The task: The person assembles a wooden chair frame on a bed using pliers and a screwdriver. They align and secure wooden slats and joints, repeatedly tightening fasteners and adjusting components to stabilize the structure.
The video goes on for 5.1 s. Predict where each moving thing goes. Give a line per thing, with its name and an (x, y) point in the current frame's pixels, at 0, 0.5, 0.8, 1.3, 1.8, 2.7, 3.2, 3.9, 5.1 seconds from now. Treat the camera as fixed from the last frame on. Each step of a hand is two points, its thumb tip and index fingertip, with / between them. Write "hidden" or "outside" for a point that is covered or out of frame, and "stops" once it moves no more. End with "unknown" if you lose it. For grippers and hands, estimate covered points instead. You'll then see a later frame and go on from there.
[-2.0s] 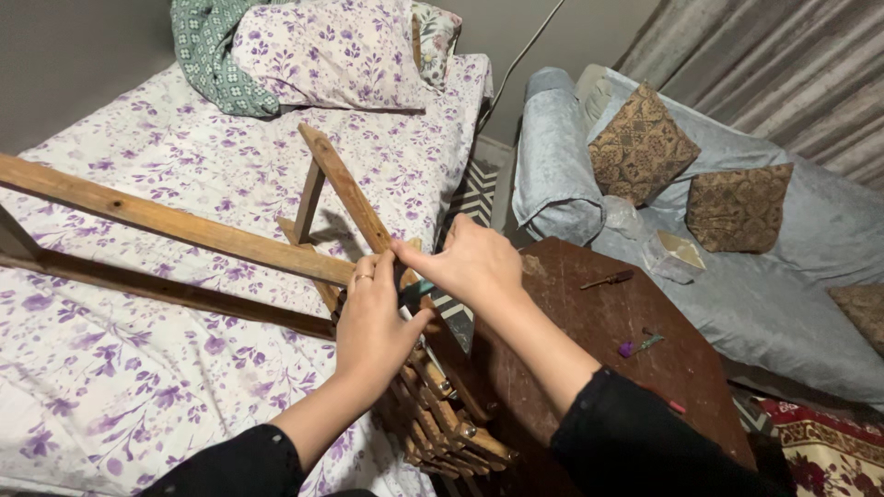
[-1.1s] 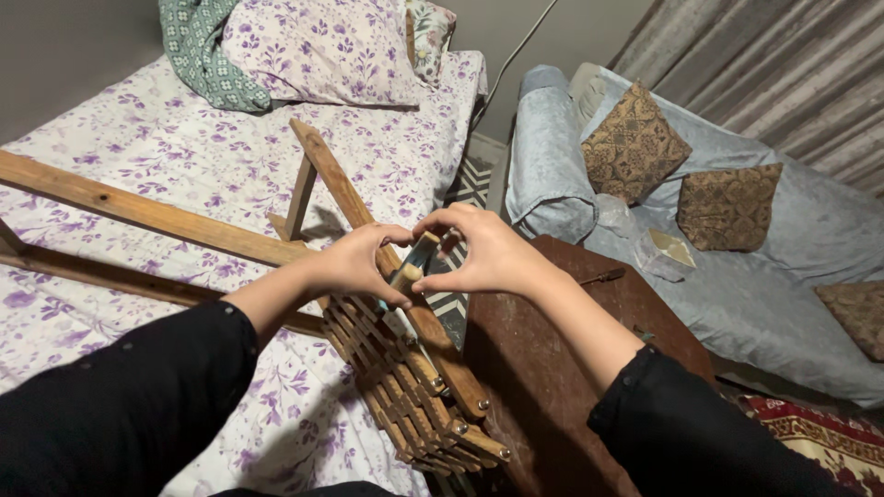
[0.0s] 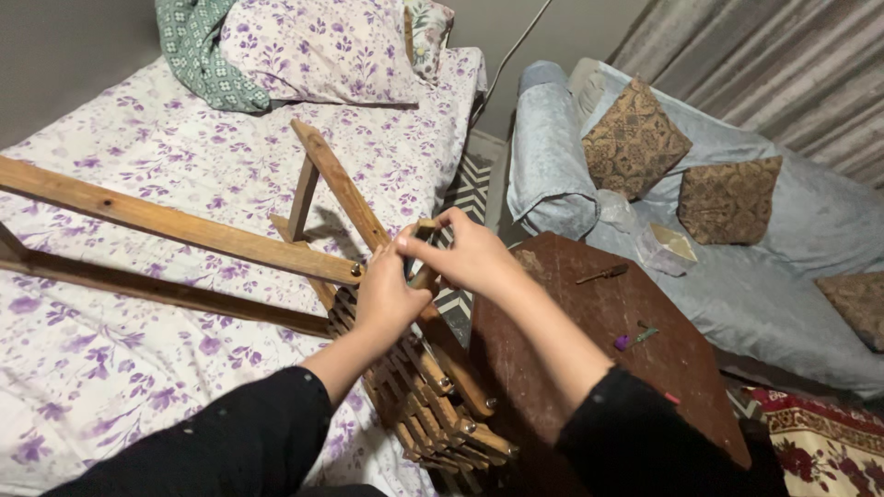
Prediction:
blue and cream handled pliers: (418, 262) (419, 261) (431, 258) (418, 266) (417, 261) (414, 274) (410, 266) (419, 255) (412, 282)
left hand: (423, 290)/(409, 228) (437, 299)/(432, 229) (418, 282)/(439, 228) (425, 298)/(409, 232) (412, 306)/(418, 239) (430, 297)/(399, 211) (426, 286)/(403, 212) (420, 297)/(428, 230) (417, 304)/(429, 292)
right hand: (403, 247)/(440, 237) (421, 278)/(430, 222) (408, 270)/(444, 237) (408, 228)/(446, 232) (416, 283)/(421, 221) (420, 256)/(442, 230) (441, 275)/(433, 208) (403, 274)/(436, 221) (440, 301)/(409, 217)

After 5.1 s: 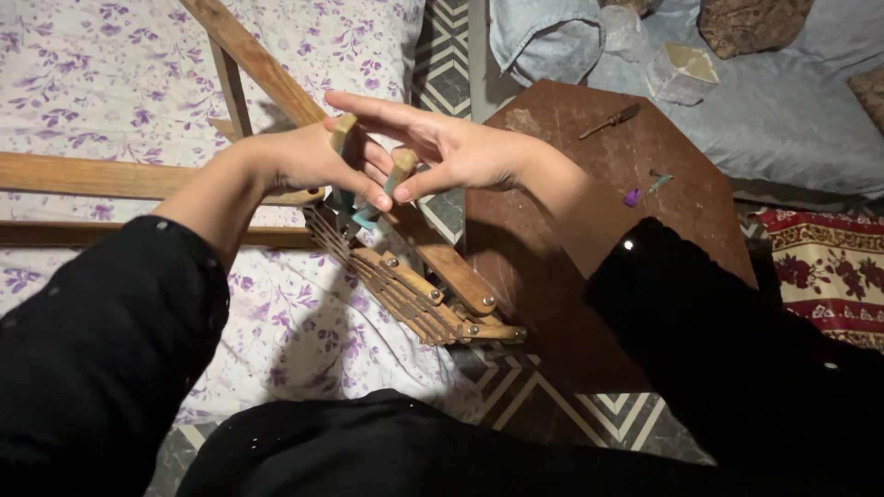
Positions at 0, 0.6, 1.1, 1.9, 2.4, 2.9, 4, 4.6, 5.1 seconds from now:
blue and cream handled pliers: (365, 186) (372, 162) (387, 160) (388, 163) (409, 211) (410, 215) (410, 215) (413, 202) (406, 203)
left hand: (380, 211)/(394, 191) (384, 199)/(393, 157) (389, 206)/(406, 127) (380, 167)/(413, 118) (383, 200)/(415, 146) (403, 199)/(430, 146) (409, 189)/(437, 147) (434, 225)/(372, 150) (421, 221)/(379, 148)
right hand: (400, 207)/(334, 100) (400, 189)/(373, 95) (399, 171)/(420, 100) (414, 153)/(413, 127) (463, 191)/(463, 173) (443, 200)/(449, 178) (440, 196)/(447, 170) (431, 201)/(444, 184) (412, 217)/(429, 194)

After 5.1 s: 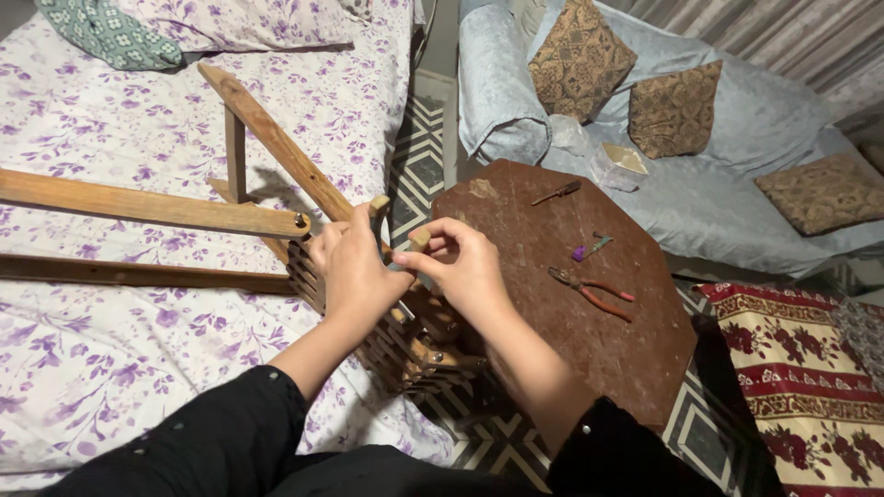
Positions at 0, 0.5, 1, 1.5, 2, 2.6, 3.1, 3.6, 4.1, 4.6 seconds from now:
blue and cream handled pliers: (394, 248) (391, 253) (412, 243) (415, 254) (387, 246) (377, 244) (367, 253) (369, 244) (352, 239) (364, 265)
left hand: (405, 266)/(373, 204) (397, 285)/(390, 210) (409, 307)/(387, 209) (442, 304)/(358, 249) (397, 262)/(354, 222) (365, 296)/(397, 230) (388, 289)/(384, 216) (400, 276)/(366, 221) (400, 274)/(356, 235) (374, 305)/(384, 235)
right hand: (399, 259)/(413, 242) (410, 276)/(394, 191) (385, 256)/(427, 207) (368, 260)/(435, 220) (392, 265)/(416, 237) (355, 271)/(379, 213) (357, 237)/(427, 224) (350, 240)/(409, 245) (341, 243)/(380, 233) (359, 304)/(351, 225)

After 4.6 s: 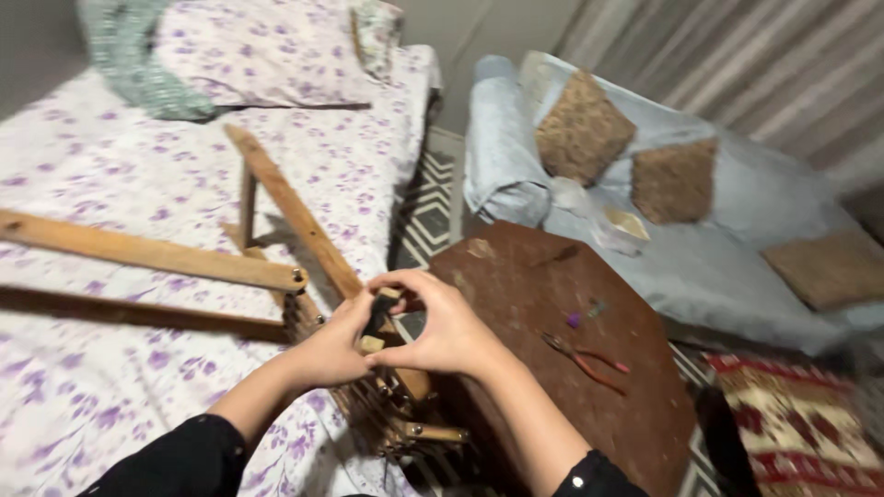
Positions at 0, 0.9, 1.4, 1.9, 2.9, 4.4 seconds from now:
blue and cream handled pliers: (378, 320) (475, 417) (533, 445) (536, 338) (533, 356) (533, 356)
wooden slatted folding chair frame: (297, 300) (297, 300) (297, 300) (297, 300) (308, 308) (308, 316)
left hand: (383, 356)/(399, 289) (407, 371)/(408, 313) (473, 395)/(493, 354) (400, 397)/(376, 344) (348, 380)/(344, 359) (365, 387)/(371, 388)
right hand: (370, 357)/(369, 281) (410, 296)/(410, 299) (487, 337)/(458, 368) (533, 331)/(525, 319) (371, 361)/(362, 346) (376, 358)/(362, 353)

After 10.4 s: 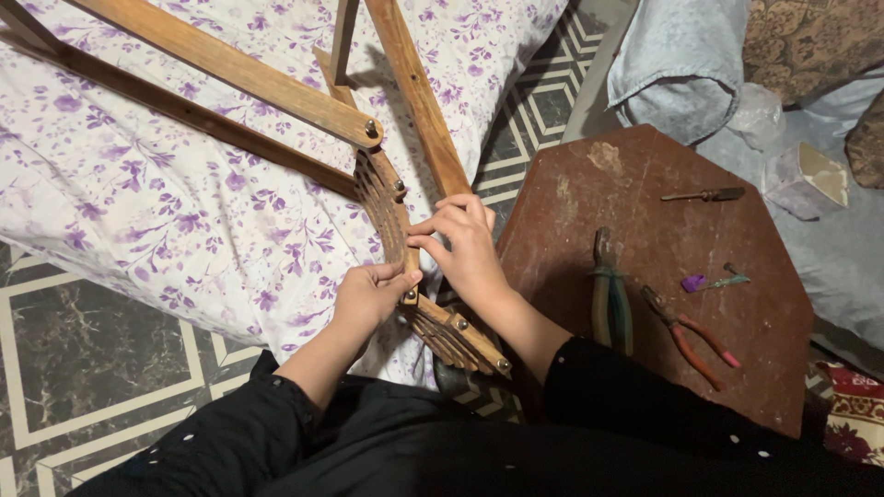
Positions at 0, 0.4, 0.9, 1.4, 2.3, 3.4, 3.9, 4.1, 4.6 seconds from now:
blue and cream handled pliers: (609, 287) (609, 287) (609, 287) (611, 282) (474, 287) (460, 286) (463, 284) (464, 275) (443, 298)
left hand: (418, 275)/(414, 276) (415, 273)/(413, 271) (416, 271)/(410, 270) (408, 267)/(407, 267) (398, 275)/(399, 255) (401, 278)/(402, 260) (398, 288)/(400, 270) (397, 289)/(399, 270) (400, 279)/(401, 263)
right hand: (411, 244)/(414, 233) (405, 239)/(419, 233) (407, 238)/(427, 225) (576, 323)/(615, 310) (497, 354)/(490, 322) (496, 364)/(496, 292) (507, 344)/(486, 245) (524, 327)/(478, 234) (440, 365)/(461, 287)

